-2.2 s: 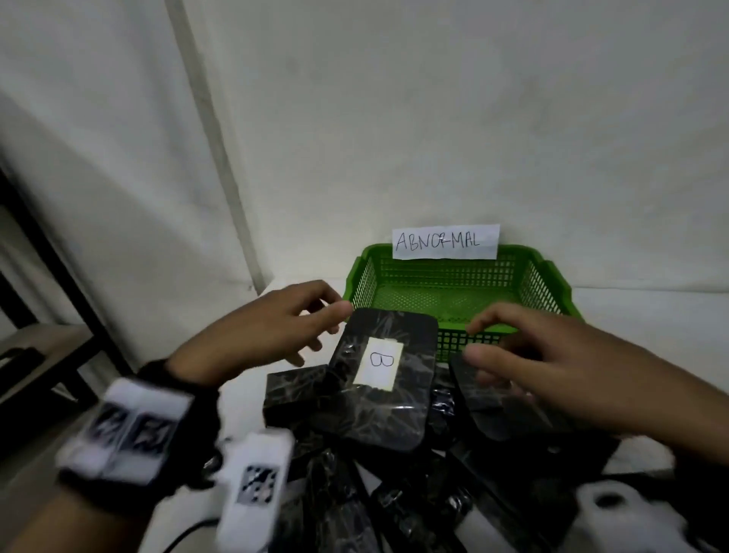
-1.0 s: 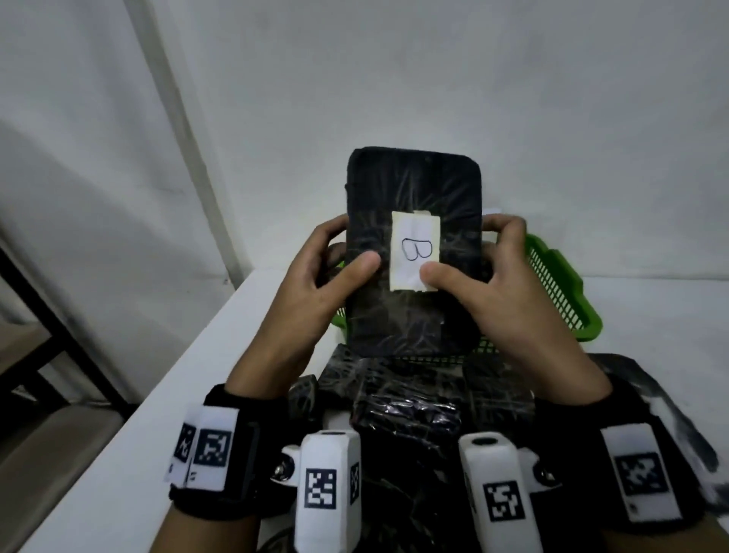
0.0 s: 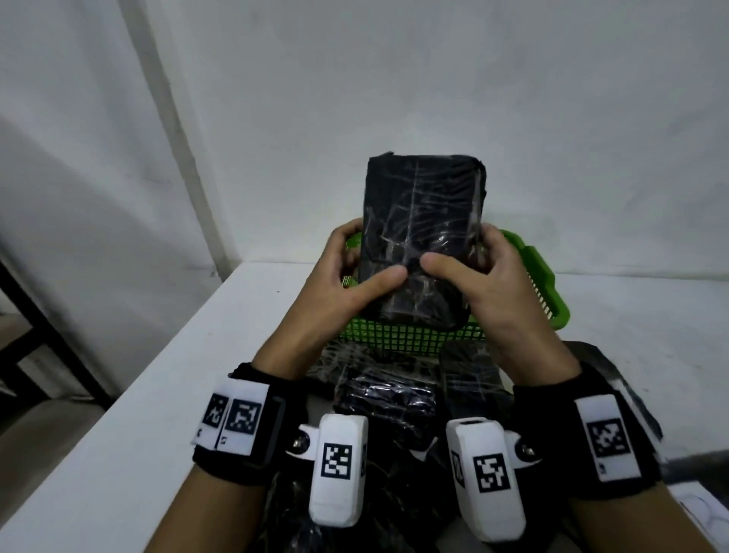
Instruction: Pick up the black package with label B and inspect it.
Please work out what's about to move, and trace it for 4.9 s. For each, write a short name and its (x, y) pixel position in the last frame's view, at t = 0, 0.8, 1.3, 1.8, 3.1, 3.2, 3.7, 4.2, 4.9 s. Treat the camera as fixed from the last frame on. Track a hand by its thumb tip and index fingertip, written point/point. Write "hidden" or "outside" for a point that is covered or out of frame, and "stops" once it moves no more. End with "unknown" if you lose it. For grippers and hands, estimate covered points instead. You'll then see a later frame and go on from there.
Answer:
rounded black package, black B label: (420, 239) (423, 230) (423, 237) (442, 243) (444, 248) (448, 250) (446, 263) (416, 255) (424, 216)
left hand: (401, 264)/(373, 220) (394, 249)/(386, 219) (382, 254)/(374, 218) (375, 242)/(395, 225) (428, 306)/(406, 223) (432, 295)/(416, 224) (430, 328)/(414, 206) (349, 251)/(391, 221) (409, 250)/(397, 227)
right hand: (420, 254)/(440, 224) (425, 241)/(413, 237) (434, 258)/(440, 233) (410, 266)/(449, 207) (441, 266)/(457, 194) (446, 273)/(468, 193) (462, 245)/(468, 197) (427, 283)/(438, 221) (459, 251)/(466, 208)

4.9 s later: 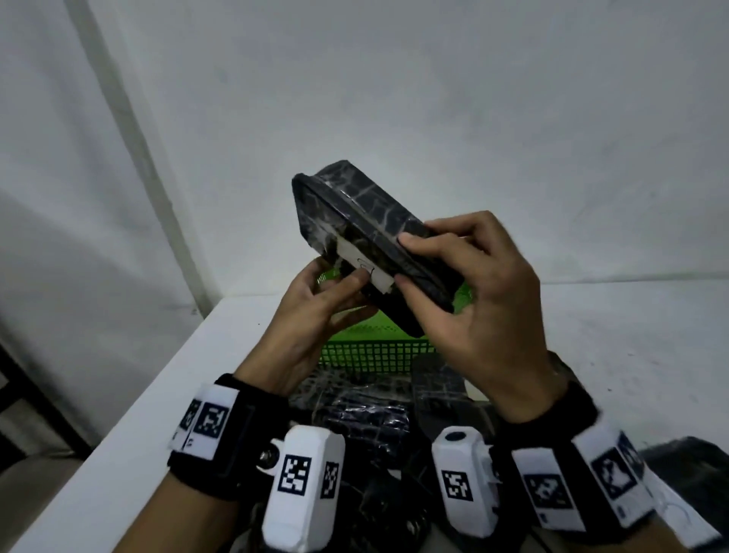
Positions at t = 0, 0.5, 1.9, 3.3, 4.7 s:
rounded black package, black B label: (376, 245) (563, 231) (577, 295) stops
rounded black package, green B label: (453, 393) (453, 393) (453, 393) (373, 286) (375, 259)
left hand: (364, 277)/(357, 256) (520, 206)/(527, 219) (523, 285)/(523, 287) (348, 291)/(337, 255) (336, 287)/(338, 251)
right hand: (402, 276)/(406, 237) (600, 217)/(604, 190) (528, 346)/(545, 364) (384, 278)/(408, 253) (399, 269)/(411, 252)

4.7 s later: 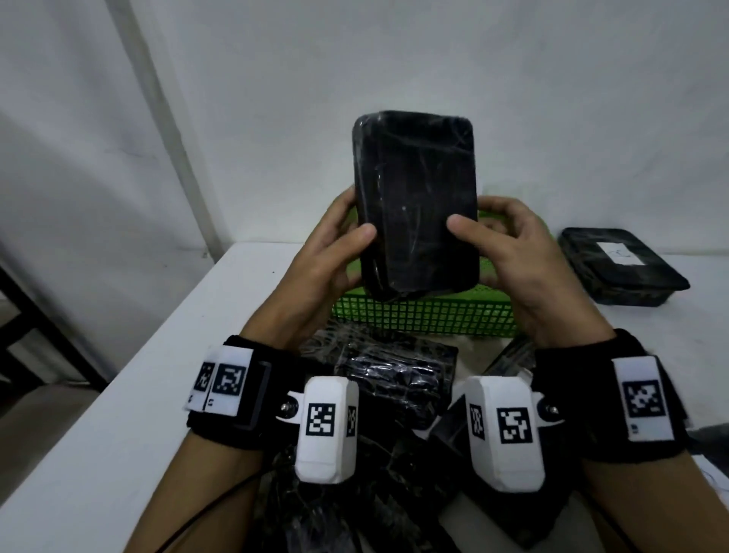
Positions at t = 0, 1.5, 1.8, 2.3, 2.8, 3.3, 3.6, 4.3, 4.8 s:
rounded black package, green B label: (416, 205) (446, 211) (446, 213) (437, 226) (428, 217) (427, 209) (421, 215) (438, 214) (454, 198)
left hand: (375, 233)/(376, 192) (392, 238)/(384, 192) (385, 207)/(386, 191) (409, 221)/(376, 197) (407, 219)/(382, 178) (393, 205)/(377, 197) (384, 226)/(366, 192) (407, 230)/(402, 184) (424, 242)/(396, 202)
right hand: (448, 217)/(459, 200) (456, 242)/(469, 210) (463, 218)/(460, 181) (468, 216)/(476, 196) (456, 243)/(479, 188) (438, 236)/(450, 205) (463, 232)/(453, 215) (443, 236)/(482, 171) (500, 208)/(473, 192)

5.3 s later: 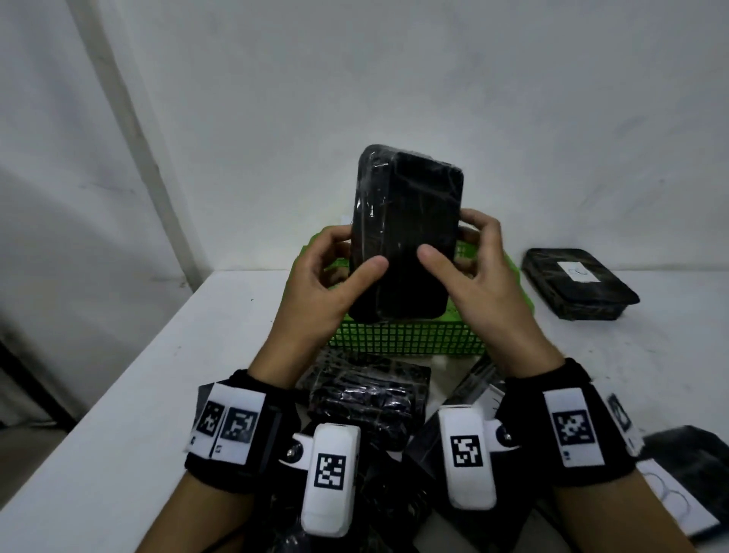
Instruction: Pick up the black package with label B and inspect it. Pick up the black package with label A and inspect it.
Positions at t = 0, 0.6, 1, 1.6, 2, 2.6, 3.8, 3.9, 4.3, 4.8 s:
rounded black package, black B label: (580, 283) (580, 283) (580, 283) (580, 283) (603, 280) (607, 284) (633, 290) stops
rounded black package, green B label: (406, 234) (413, 224) (469, 215) (719, 237) (701, 269) (674, 283) (696, 296) stops
long black package, A label: (467, 447) (467, 447) (467, 447) (467, 447) (467, 447) (467, 447) (539, 295) (520, 237) (434, 243) (430, 241)
left hand: (380, 256)/(367, 236) (410, 263)/(378, 229) (431, 232)/(418, 199) (662, 244)/(660, 246) (666, 290)/(624, 293) (642, 276)/(622, 267) (504, 279)/(468, 244) (473, 233)/(419, 209) (379, 232)/(358, 203) (375, 232)/(338, 209)
right hand: (423, 243)/(453, 208) (476, 217)/(433, 226) (475, 236)/(482, 213) (726, 246)/outside (680, 310)/(693, 269) (672, 290)/(675, 261) (604, 245)/(592, 247) (625, 208)/(584, 215) (503, 253)/(510, 220) (484, 233)/(510, 223)

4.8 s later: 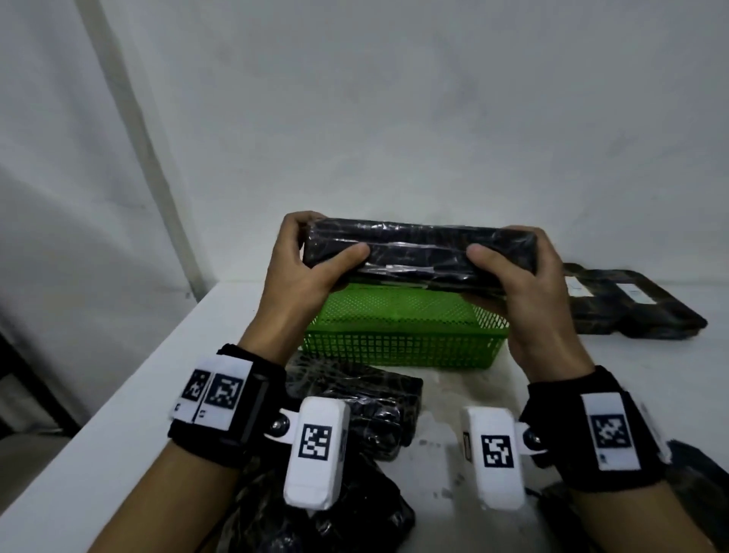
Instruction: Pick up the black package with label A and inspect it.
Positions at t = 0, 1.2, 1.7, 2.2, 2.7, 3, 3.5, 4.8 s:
long black package, A label: (419, 255) (421, 260) (426, 247) (428, 249) (434, 249) (426, 229) (462, 227) (488, 236)
left hand: (363, 247)/(329, 225) (326, 220)/(332, 223) (354, 214)/(338, 195) (351, 253)/(335, 230) (352, 246)/(327, 183) (403, 230)/(365, 178) (437, 180)/(454, 203) (449, 283)/(451, 191)
right hand: (467, 248)/(492, 239) (465, 270)/(514, 203) (480, 253)/(533, 222) (507, 247)/(540, 196) (504, 261)/(535, 196) (475, 263)/(519, 204) (461, 247)/(471, 201) (499, 237)/(523, 190)

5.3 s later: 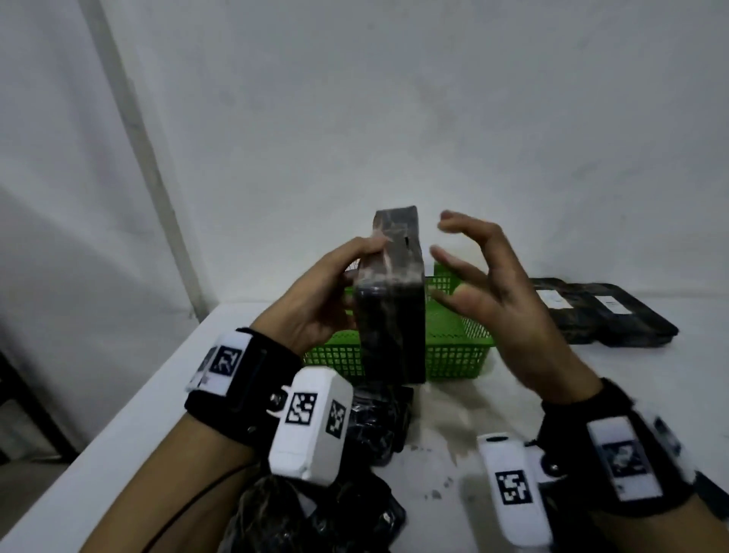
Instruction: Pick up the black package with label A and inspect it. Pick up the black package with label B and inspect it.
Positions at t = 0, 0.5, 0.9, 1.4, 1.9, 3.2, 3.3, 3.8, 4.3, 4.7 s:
long black package, A label: (392, 294) (429, 278) (489, 237) (641, 342) (629, 360) (586, 357) stops
long black package, B label: (611, 509) (611, 509) (611, 509) (611, 509) (611, 509) (478, 296) (434, 297) (319, 288) (359, 286) (362, 294)
left hand: (394, 245)/(399, 256) (365, 176)/(402, 194) (460, 231)/(461, 191) (616, 321)/(619, 311) (585, 375)/(596, 346) (432, 294)/(417, 270) (400, 304)/(376, 272) (269, 283)/(275, 281) (310, 282)/(310, 272) (322, 291)/(302, 261)
right hand: (443, 282)/(438, 223) (427, 312)/(459, 191) (506, 320)/(516, 182) (654, 368)/(610, 312) (649, 388)/(592, 325) (522, 285)/(529, 250) (469, 287)/(482, 251) (346, 291)/(366, 249) (383, 283)/(406, 273) (388, 289)/(408, 260)

